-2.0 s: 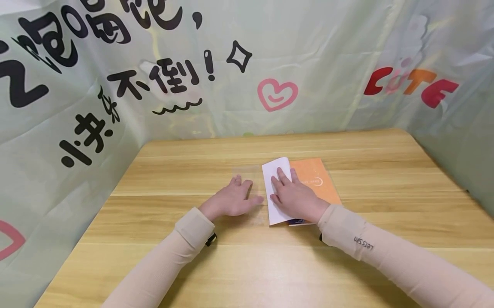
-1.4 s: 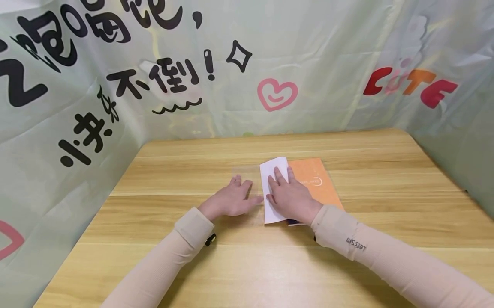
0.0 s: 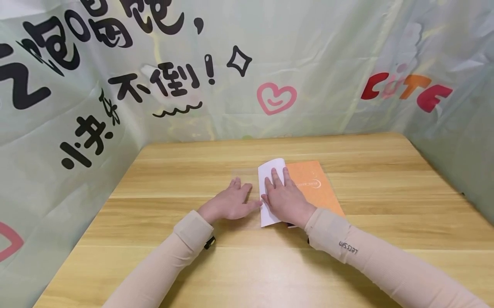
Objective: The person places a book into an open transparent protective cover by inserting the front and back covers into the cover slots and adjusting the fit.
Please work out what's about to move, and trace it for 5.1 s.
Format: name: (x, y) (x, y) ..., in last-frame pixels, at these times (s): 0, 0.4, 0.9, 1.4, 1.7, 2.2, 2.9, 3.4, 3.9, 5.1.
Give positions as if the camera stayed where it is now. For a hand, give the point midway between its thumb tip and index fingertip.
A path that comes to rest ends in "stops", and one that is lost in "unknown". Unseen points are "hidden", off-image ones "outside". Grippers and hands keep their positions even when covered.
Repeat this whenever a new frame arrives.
right hand: (270, 189) (270, 190) (269, 193) (269, 194) (268, 193) (266, 189) (279, 182) (281, 185) stops

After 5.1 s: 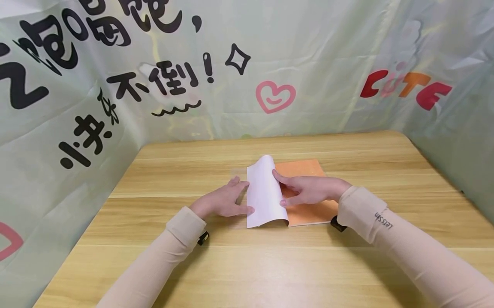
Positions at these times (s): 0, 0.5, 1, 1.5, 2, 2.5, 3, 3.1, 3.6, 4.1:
right hand: (280, 187) (280, 188) (279, 188) (276, 189) (274, 189) (274, 192) (269, 195) stops

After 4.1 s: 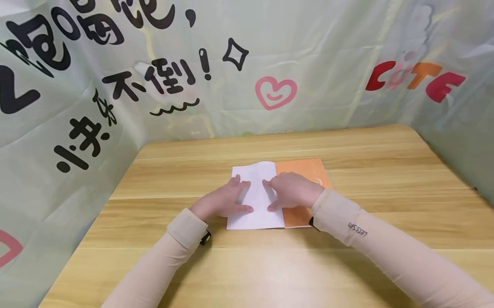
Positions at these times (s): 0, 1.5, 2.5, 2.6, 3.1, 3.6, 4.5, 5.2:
paperback book: (281, 194) (283, 194) (284, 193) (284, 193) (283, 191) (282, 188) (274, 187) (264, 190)
right hand: (272, 197) (313, 167) (327, 169) (328, 171) (328, 165) (316, 156) (290, 153) (271, 158)

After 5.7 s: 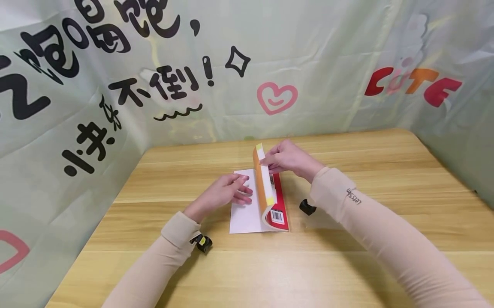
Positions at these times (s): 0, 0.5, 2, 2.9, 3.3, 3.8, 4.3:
left hand: (252, 180) (249, 183) (244, 191) (246, 183) (261, 181) (277, 182) (273, 182)
right hand: (265, 165) (257, 170) (267, 167) (287, 168) (290, 168) (292, 169) (293, 173)

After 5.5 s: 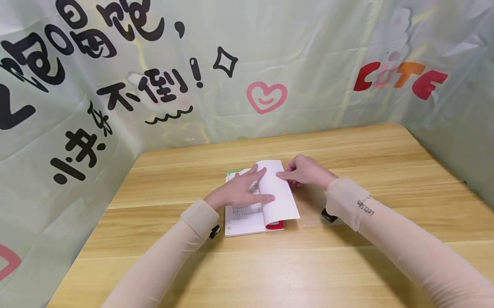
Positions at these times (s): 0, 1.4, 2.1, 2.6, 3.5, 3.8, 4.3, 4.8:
left hand: (274, 182) (280, 189) stops
right hand: (287, 180) (316, 185) (312, 186) (311, 188) (304, 185) (301, 185) stops

